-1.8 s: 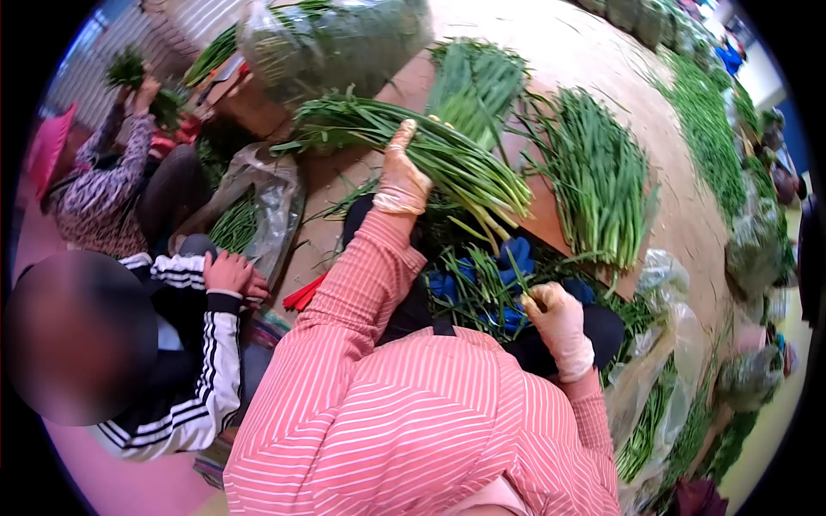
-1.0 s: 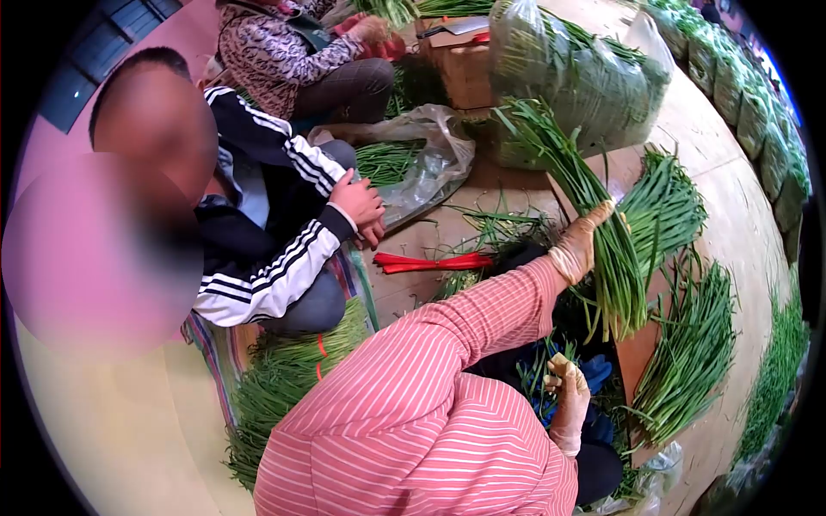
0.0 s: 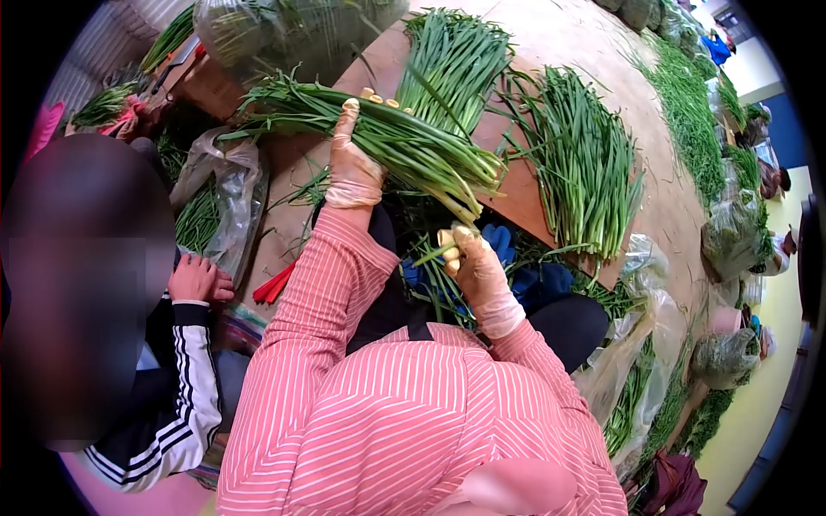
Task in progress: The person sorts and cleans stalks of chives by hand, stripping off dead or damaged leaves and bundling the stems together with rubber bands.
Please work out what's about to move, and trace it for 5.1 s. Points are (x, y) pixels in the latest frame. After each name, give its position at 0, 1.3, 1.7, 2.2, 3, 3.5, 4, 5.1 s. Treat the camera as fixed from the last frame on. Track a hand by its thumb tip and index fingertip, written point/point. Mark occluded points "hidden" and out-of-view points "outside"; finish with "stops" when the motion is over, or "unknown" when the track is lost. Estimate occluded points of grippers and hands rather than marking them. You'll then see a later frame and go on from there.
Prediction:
bunch of green chives: (377, 132) (405, 140) (396, 136) (447, 123) (618, 202) (548, 180) (523, 191) (523, 185)
single chive leaf: hidden (517, 218) (526, 237) hidden hidden hidden hidden hidden
left hand: (352, 103)/(370, 95) (368, 101)/(400, 88) (362, 99)/(391, 84) (449, 105)/(475, 98) (501, 183)/(506, 149) (531, 232)/(529, 230) (508, 210)/(518, 220) (520, 217)/(537, 232)
right hand: (467, 230)/(450, 232) (532, 231)/(534, 222) (556, 276)/(555, 276) (482, 250)/(490, 180) (594, 242)/(579, 222) (520, 236)/(510, 233) (532, 242)/(512, 239) (634, 322)/(632, 309)

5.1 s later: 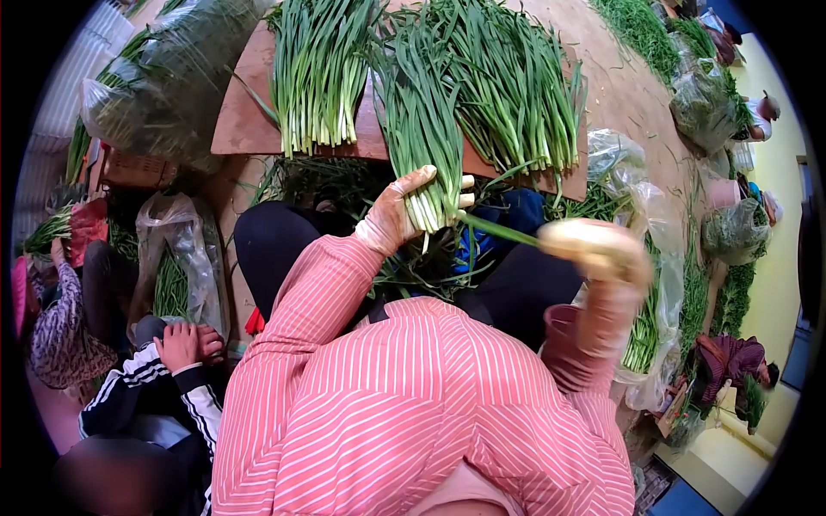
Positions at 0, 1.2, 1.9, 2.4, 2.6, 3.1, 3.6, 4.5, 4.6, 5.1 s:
bunch of green chives: (421, 129) (424, 124) (426, 124) (412, 118) (416, 120) (465, 110) (425, 125) (422, 125) (426, 128) (411, 122)
single chive leaf: hidden hidden hidden hidden hidden hidden hidden (494, 138) (488, 134) (544, 224)
left hand: (429, 166)/(459, 172) (433, 172)/(459, 180) (427, 190)/(445, 202) (424, 178)/(449, 168) (425, 185)/(453, 175) (430, 204)/(465, 191) (420, 187)/(448, 183) (421, 186)/(441, 180) (425, 187)/(444, 184) (422, 177)/(438, 166)
right hand: (592, 258)/(588, 239) (430, 239)/(447, 239) (438, 157)/(447, 165) (531, 180)/(520, 176) (553, 181)/(573, 171) (437, 116)/(432, 120) (479, 143)/(472, 148) (472, 204)/(468, 202) (465, 206)/(462, 204) (548, 216)/(538, 216)

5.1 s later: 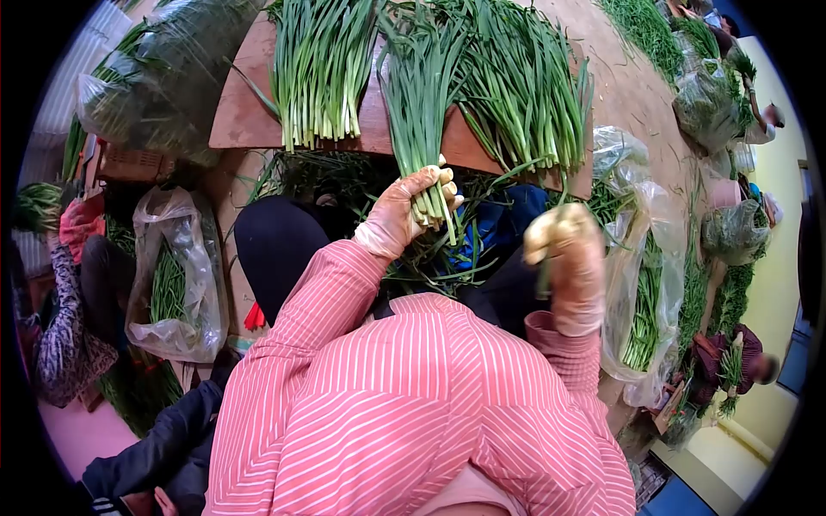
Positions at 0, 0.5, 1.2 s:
bunch of green chives: (418, 116) (423, 110) (442, 103)
left hand: (429, 173)/(445, 162) (432, 175)/(449, 175) (440, 199)/(457, 182)
right hand: (560, 218)/(549, 218) (438, 232)/(455, 230) (463, 110)/(472, 125)

